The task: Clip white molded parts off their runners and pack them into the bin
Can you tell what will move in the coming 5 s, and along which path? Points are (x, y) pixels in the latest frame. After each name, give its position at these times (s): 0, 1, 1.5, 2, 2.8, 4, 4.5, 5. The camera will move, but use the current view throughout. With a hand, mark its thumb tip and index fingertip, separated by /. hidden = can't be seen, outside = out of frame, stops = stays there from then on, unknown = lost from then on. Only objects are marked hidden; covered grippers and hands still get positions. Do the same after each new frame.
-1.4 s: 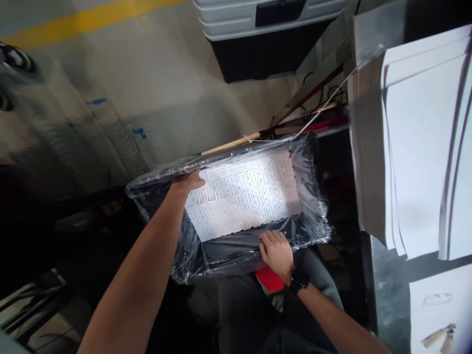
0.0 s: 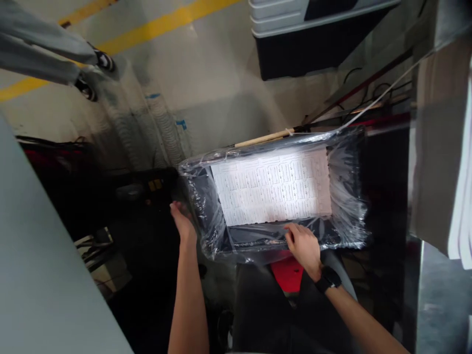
clear plastic liner bag: (273, 197) (250, 217) (223, 231) (207, 236) (254, 201) (262, 198) (231, 203) (244, 199)
black plastic bin: (273, 197) (267, 209) hidden hidden (261, 201) (263, 193) stops
right hand: (289, 232)/(285, 230) (271, 233)/(282, 232) unknown

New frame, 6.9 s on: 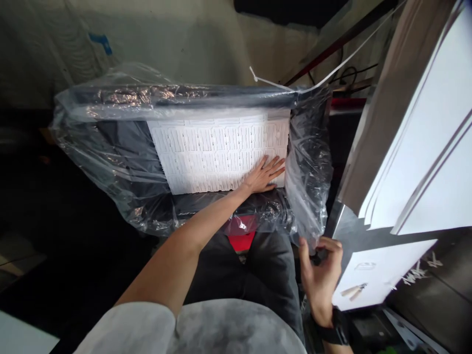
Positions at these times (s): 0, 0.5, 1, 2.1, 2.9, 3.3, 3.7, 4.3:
clear plastic liner bag: (206, 157) (207, 157) (249, 156) (220, 161) stops
left hand: (277, 185)/(286, 167) (275, 186)/(283, 169) (275, 182)/(277, 175) (264, 207)/(260, 202) (261, 221)/(262, 218) (263, 223)/(262, 221) (263, 221)/(261, 222) (286, 232)/(296, 217)
right hand: (303, 241)/(317, 246) (308, 236)/(319, 252) (306, 247)/(305, 243) (391, 260)/(377, 268) unknown

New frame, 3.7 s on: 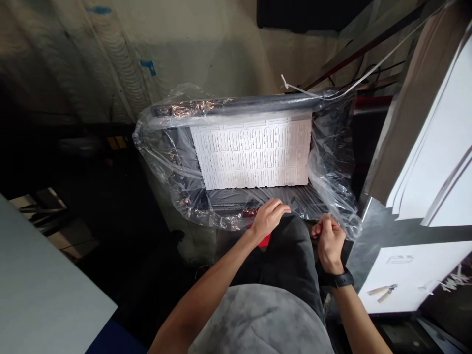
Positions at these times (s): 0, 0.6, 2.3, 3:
clear plastic liner bag: (249, 162) (250, 160) (261, 170) (259, 166)
left hand: (288, 212)/(286, 212) (310, 222)/(320, 208) (312, 226)/(317, 225) (321, 187)/(324, 182)
right hand: (323, 212)/(321, 229) (317, 213)/(317, 230) (326, 218)/(331, 224) (326, 210)/(324, 209)

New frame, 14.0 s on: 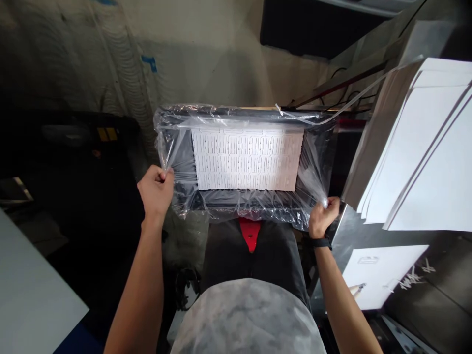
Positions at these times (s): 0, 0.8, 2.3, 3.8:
right hand: (321, 193)/(323, 197) (299, 195)/(307, 186) (312, 209)/(311, 219) (331, 216)/(338, 233)

